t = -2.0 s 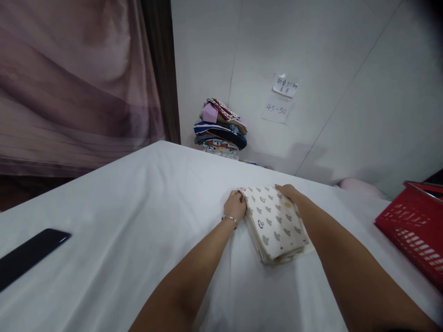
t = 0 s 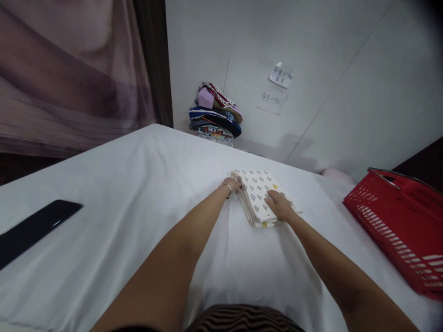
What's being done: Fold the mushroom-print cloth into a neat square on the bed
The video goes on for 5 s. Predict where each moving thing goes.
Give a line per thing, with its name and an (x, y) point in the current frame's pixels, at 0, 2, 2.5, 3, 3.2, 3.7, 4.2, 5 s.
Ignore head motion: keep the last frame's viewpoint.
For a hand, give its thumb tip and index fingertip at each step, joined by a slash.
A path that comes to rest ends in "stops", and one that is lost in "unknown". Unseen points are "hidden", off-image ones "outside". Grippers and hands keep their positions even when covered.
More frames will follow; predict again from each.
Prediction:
left hand: (242, 186)/(237, 186) (255, 213)/(250, 213) unknown
right hand: (266, 199)/(266, 191) (258, 223)/(252, 207) (250, 215)/(245, 199) (248, 216)/(246, 200) (249, 217)/(247, 199) (248, 229)/(243, 209) (246, 232)/(243, 208) (280, 195)/(278, 189)

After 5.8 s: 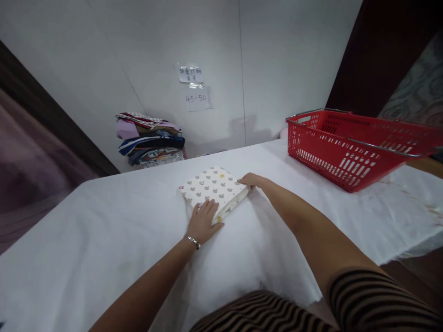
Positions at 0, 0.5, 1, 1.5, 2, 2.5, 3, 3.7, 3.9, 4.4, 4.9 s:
folded white mushroom-print cloth: (213, 191) (213, 199) (212, 200) stops
left hand: (222, 222)/(219, 205) (199, 230)/(203, 218) (201, 222)/(205, 223) (200, 220)/(202, 223) (206, 224)/(207, 217) (205, 216)/(207, 218) (201, 222)/(212, 220) (207, 219)/(210, 220) (206, 219)/(209, 220) (210, 218)/(213, 221) (206, 217)/(211, 219)
right hand: (236, 183)/(241, 185) (241, 200)/(242, 198) (236, 211)/(236, 214) (236, 214)/(235, 215) (237, 209)/(238, 213) (236, 212)/(233, 212) (239, 212)/(234, 214) (234, 214)/(234, 216) stops

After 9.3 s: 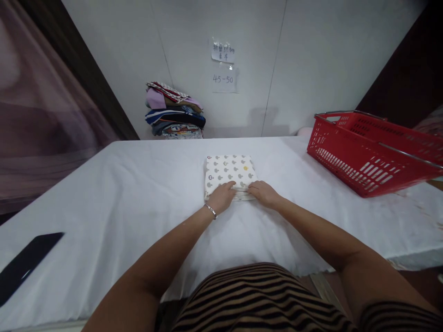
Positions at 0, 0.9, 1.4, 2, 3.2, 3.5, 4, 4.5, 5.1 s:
left hand: (234, 193)/(235, 195) (232, 191)/(233, 194) (233, 190)/(233, 194) (223, 195)/(228, 193) (211, 192)/(216, 190) (212, 193)/(216, 193) (220, 193)/(221, 197) (215, 197)/(219, 198) (215, 196)/(218, 200)
right hand: (251, 192)/(248, 194) (250, 192)/(248, 192) (253, 192)/(245, 188) (254, 193)/(245, 189) (226, 194)/(224, 195) (227, 190)/(224, 192) (226, 190)/(224, 193) (225, 195)/(223, 196) (225, 195)/(222, 197)

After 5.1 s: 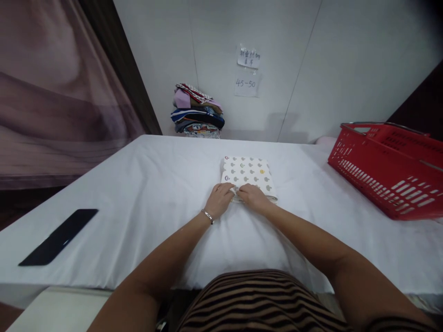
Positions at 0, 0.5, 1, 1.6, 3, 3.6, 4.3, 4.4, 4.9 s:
folded white mushroom-print cloth: (247, 178) (247, 177) (247, 177) (248, 176) (250, 176) (247, 176) (247, 180) (252, 179) (259, 180)
left hand: (231, 195)/(233, 198) (231, 194)/(235, 193) (231, 194)/(234, 194) (244, 193)/(246, 193) (245, 198)/(246, 195) (243, 199)/(246, 195) (241, 199)/(246, 198) (247, 199)/(250, 199) (258, 205)/(262, 203)
right hand: (240, 195)/(237, 196) (242, 196)/(237, 195) (274, 199)/(265, 193) (277, 196)/(272, 194) (270, 191)/(274, 193) (253, 188)/(255, 179) (263, 174)/(268, 165) (268, 173)/(274, 164) (262, 173)/(263, 162)

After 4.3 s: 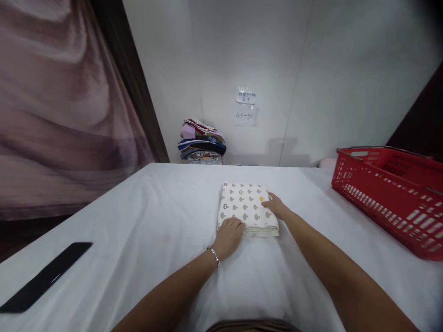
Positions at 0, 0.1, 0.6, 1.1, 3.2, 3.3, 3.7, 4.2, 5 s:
folded white mushroom-print cloth: (247, 208) (252, 207) (259, 209) (257, 206) (264, 207) (263, 208) (259, 211) stops
left hand: (240, 231)/(246, 230) (246, 232)/(250, 231) (258, 239)/(263, 236) (263, 250)/(262, 241) (244, 211)/(235, 205) unknown
right hand: (263, 202)/(269, 191) (269, 200)/(275, 190) (262, 200)/(263, 189) (242, 204)/(242, 195) (280, 204)/(289, 199) (280, 206)/(289, 201) (286, 213)/(290, 206) (276, 235)/(273, 235) (276, 232)/(274, 234)

